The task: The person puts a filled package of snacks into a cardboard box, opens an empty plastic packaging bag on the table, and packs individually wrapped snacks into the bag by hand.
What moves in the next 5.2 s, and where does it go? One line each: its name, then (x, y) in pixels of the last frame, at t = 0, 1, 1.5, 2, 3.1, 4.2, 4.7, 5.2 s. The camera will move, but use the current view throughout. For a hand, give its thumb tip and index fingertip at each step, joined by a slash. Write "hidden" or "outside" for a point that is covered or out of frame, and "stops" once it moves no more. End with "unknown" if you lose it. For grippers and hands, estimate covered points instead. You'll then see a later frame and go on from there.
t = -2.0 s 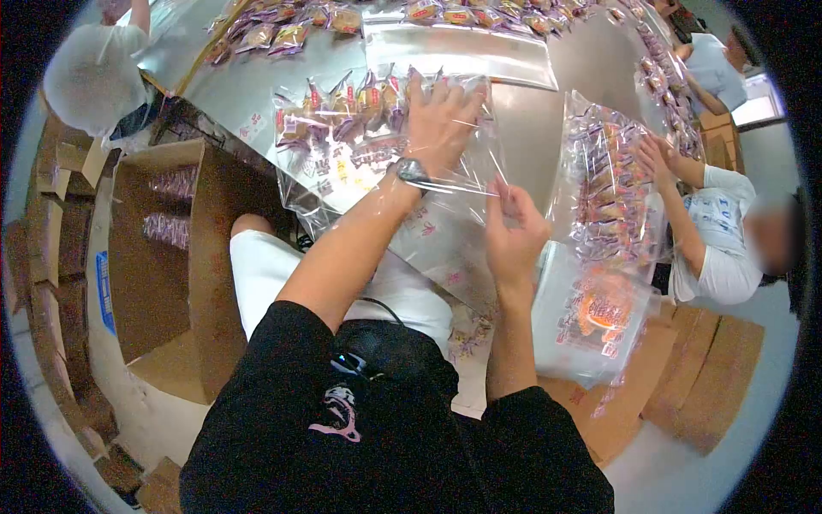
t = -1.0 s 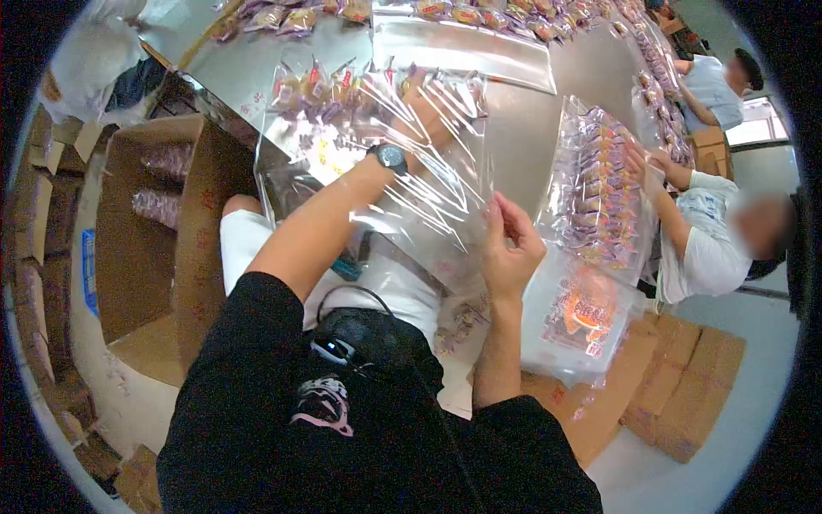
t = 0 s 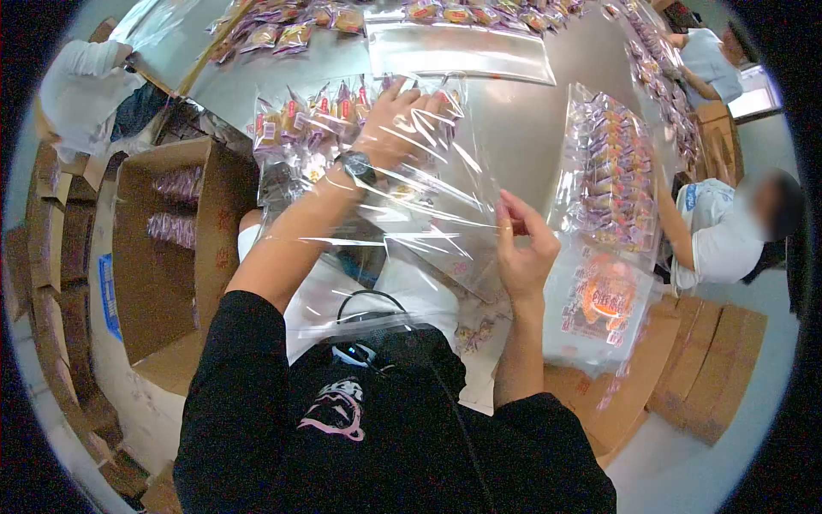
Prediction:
clear plastic packaging bag: (372, 193) (382, 191) (375, 197) (377, 188) (384, 173) (422, 171) stops
row of purple-wrapped snacks: (357, 113) (361, 111) (360, 110) (360, 110) (372, 95) (406, 98) stops
left hand: (432, 124)/(441, 97) (458, 122)/(447, 91) (425, 166)/(436, 131) (342, 161)/(340, 130) (367, 170)/(354, 139) (266, 211)/(254, 209) (274, 193)/(265, 198) (275, 201)/(266, 208)
right hand: (501, 209)/(505, 191) (513, 200)/(515, 182) (503, 208)/(515, 191) (372, 207)/(382, 161) (384, 114)/(394, 85) (418, 24)/outside (392, 3)/outside outside

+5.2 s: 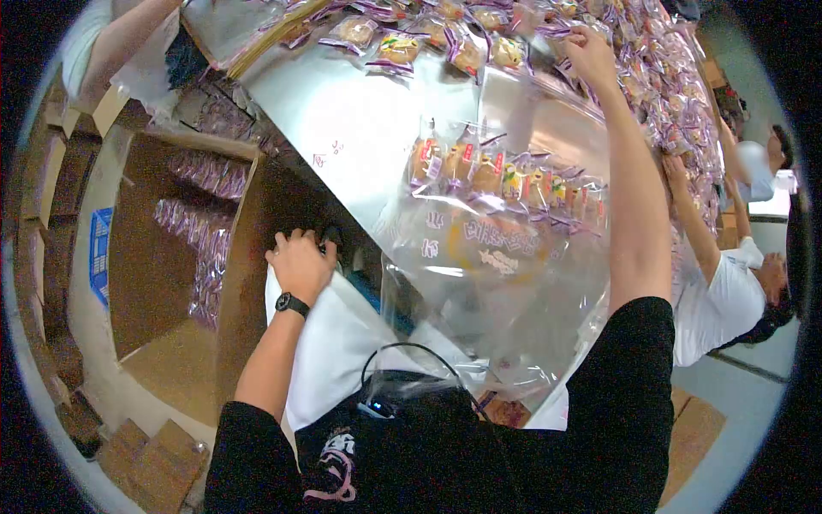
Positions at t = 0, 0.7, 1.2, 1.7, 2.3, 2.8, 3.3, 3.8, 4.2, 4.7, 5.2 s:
clear plastic packaging bag: (495, 251) (495, 251) (506, 269) (511, 253) (510, 252) (510, 256) (513, 257) (511, 256) (502, 255) (490, 260) (489, 264)
bunch of purple-wrapped snacks: (575, 45) (627, 257) (477, 405) (524, 271) (500, 266) (513, 285) (521, 286) (521, 286) (521, 286) (521, 286) (508, 267)
purple-wrapped snack with red label: hidden hidden hidden hidden hidden (403, 339) (394, 317) (399, 321) (399, 324) (423, 315) (423, 315)
left hand: (325, 243)/(310, 245) (344, 335)/(331, 309) (448, 332)/(454, 317) (457, 389)/(461, 377) (411, 321)/(404, 291) (426, 321)/(406, 265) (415, 316)/(401, 269) (414, 315)/(407, 273) (406, 309)/(402, 275) (402, 305)/(403, 289) (403, 310)/(405, 296)
right hand: (565, 40)/(572, 29) (648, 306)/(645, 273) (481, 436)/(485, 422) (518, 321)/(527, 302) (484, 303)/(513, 294) (446, 319)/(452, 297) (430, 302)/(451, 270) (417, 286)/(447, 252) (447, 309)/(466, 286) (526, 328)/(560, 312) (477, 315)/(499, 293)

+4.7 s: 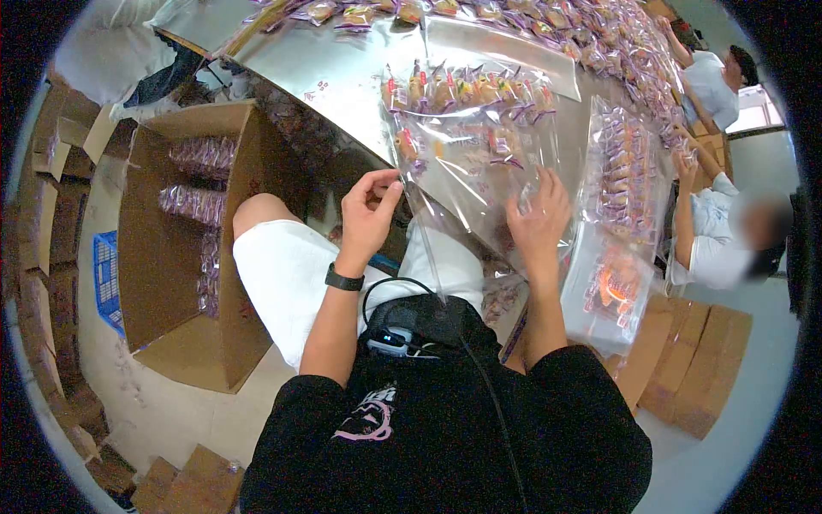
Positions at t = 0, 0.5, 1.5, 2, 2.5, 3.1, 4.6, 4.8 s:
clear plastic packaging bag: (473, 173) (476, 178) (473, 170) (462, 171) (451, 163) (451, 162) (460, 145) (457, 142)
row of purple-wrapped snacks: (467, 90) (467, 90) (467, 90) (467, 90) (467, 90) (467, 90) (453, 83) (450, 80)
bunch of purple-wrapped snacks: (498, 144) (481, 143) (472, 150) (473, 145) (476, 146) (472, 140) (474, 95) (475, 87)
left hand: (399, 185)/(397, 174) (401, 196)/(400, 187) (403, 221)/(398, 180) (376, 209)/(374, 174) (388, 261)/(382, 249) (462, 173)/(453, 135) (441, 89)/(443, 76) (444, 86)/(438, 77)
right hand: (516, 197)/(540, 171) (466, 181)/(481, 167) (451, 187)/(462, 164) (465, 158)/(497, 139) (460, 159)/(486, 127) (461, 152)/(488, 123) (461, 109)/(480, 82) (461, 99)/(478, 75)

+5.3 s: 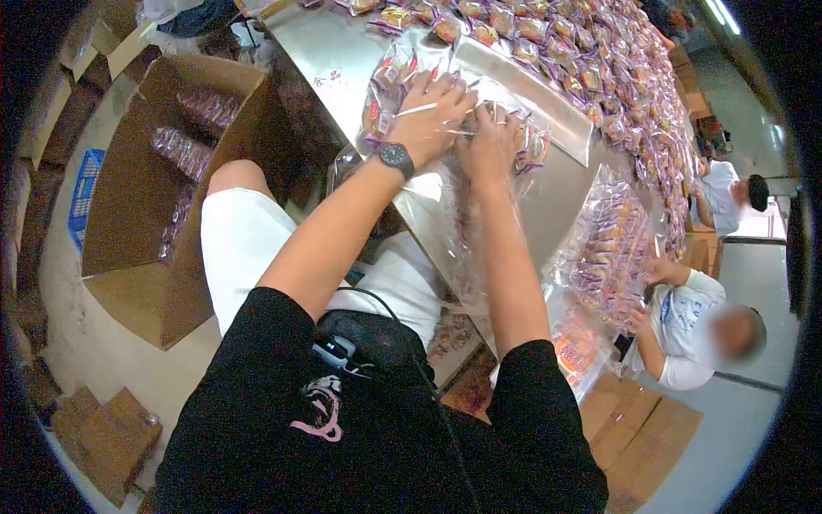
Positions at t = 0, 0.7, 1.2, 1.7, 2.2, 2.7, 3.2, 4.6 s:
clear plastic packaging bag: (443, 170) (434, 178) (433, 191) (442, 188) (442, 182) (436, 181) (442, 179) (443, 170)
bunch of purple-wrapped snacks: (485, 125) (493, 131) (489, 138) (502, 153) (488, 171) (481, 171) (492, 172) (480, 156)
left hand: (463, 120)/(467, 95) (460, 115)/(461, 96) (463, 121)/(468, 101) (474, 129)/(475, 95) (493, 135)/(507, 110) (456, 123)/(456, 89) (460, 124)/(457, 88) (466, 121)/(478, 99)
right hand: (463, 135)/(478, 103) (481, 137)/(496, 119) (481, 136)/(491, 109) (477, 152)/(509, 139) (469, 178)/(499, 157) (469, 179)/(495, 158) (475, 175)/(503, 161) (470, 161)/(496, 148)

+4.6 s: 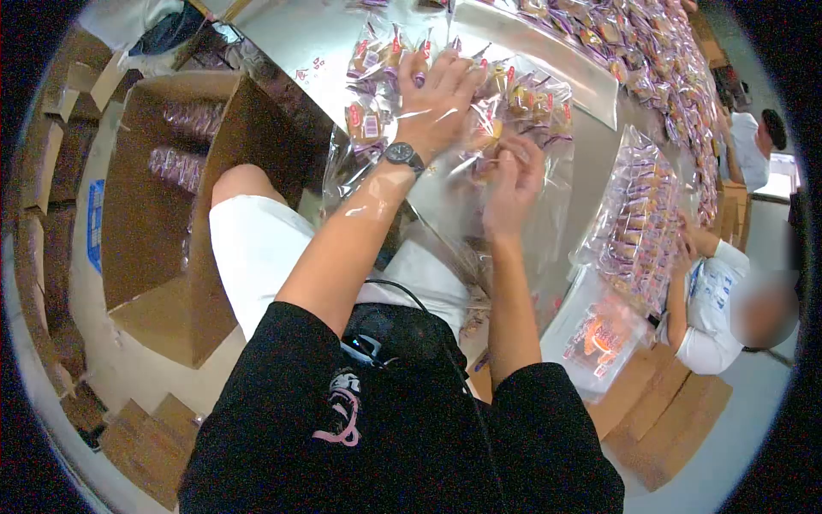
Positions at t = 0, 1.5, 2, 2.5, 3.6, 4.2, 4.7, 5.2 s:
clear plastic packaging bag: (450, 161) (433, 155) (434, 163) (438, 161) (437, 162) (426, 155) (435, 162) (426, 163)
row of purple-wrapped snacks: (462, 80) (428, 72) (425, 77) (430, 77) (451, 73) (452, 68) (468, 82) (458, 77)
bunch of purple-wrapped snacks: (491, 141) (474, 95) (470, 93) (481, 82) (511, 93) (511, 93) (533, 112) (525, 102)
left hand: (471, 99)/(481, 71) (446, 89)/(442, 66) (441, 88)/(438, 70) (444, 86)/(447, 67) (464, 99)/(471, 64) (458, 95)/(469, 63) (501, 112)/(517, 76) (503, 105)/(515, 84)
right hand: (479, 150)/(510, 127) (456, 86)/(487, 74) (457, 73)/(477, 55) (468, 91)/(473, 55) (493, 111)/(509, 75) (492, 98)/(500, 73) (499, 153)/(528, 130) (488, 155)/(531, 121)

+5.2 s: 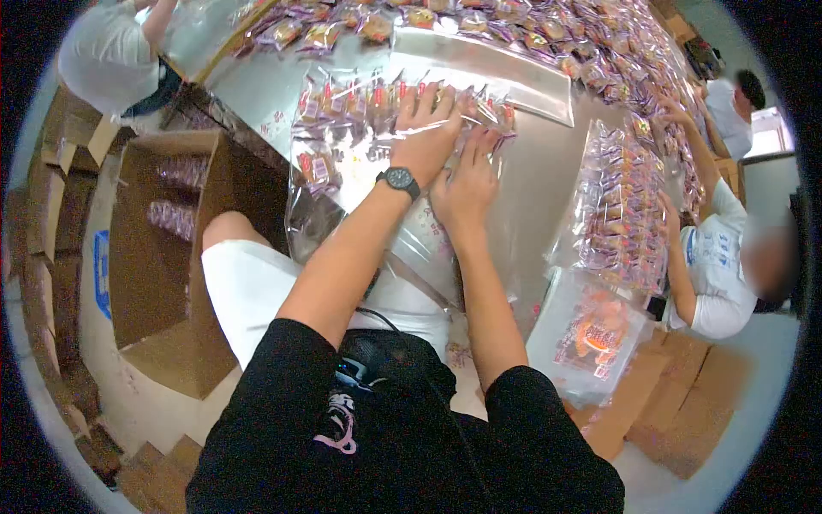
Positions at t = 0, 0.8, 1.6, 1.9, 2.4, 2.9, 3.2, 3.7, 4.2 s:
clear plastic packaging bag: (392, 186) (388, 196) (392, 189) (395, 202) (391, 203) (394, 202) (393, 198) (433, 193) (416, 191)
purple-wrapped snack with red label: (316, 170) (316, 170) (314, 168) (313, 161) (313, 167) (318, 162) (321, 159) (359, 169) (368, 152)
left hand: (452, 121)/(460, 99) (299, 282)/(270, 258) (310, 167)/(294, 139) (297, 137)/(300, 132) (304, 133)/(304, 127) (295, 139)/(298, 132) (304, 139)/(297, 126) (339, 118)/(330, 102) (332, 96)/(324, 97)
right hand: (448, 170)/(481, 129) (363, 213)/(373, 172) (329, 200)/(334, 158) (325, 200)/(328, 154) (304, 195)/(313, 128) (308, 191)/(328, 140) (311, 186)/(325, 143) (377, 201)/(385, 154) (354, 180)/(375, 155)

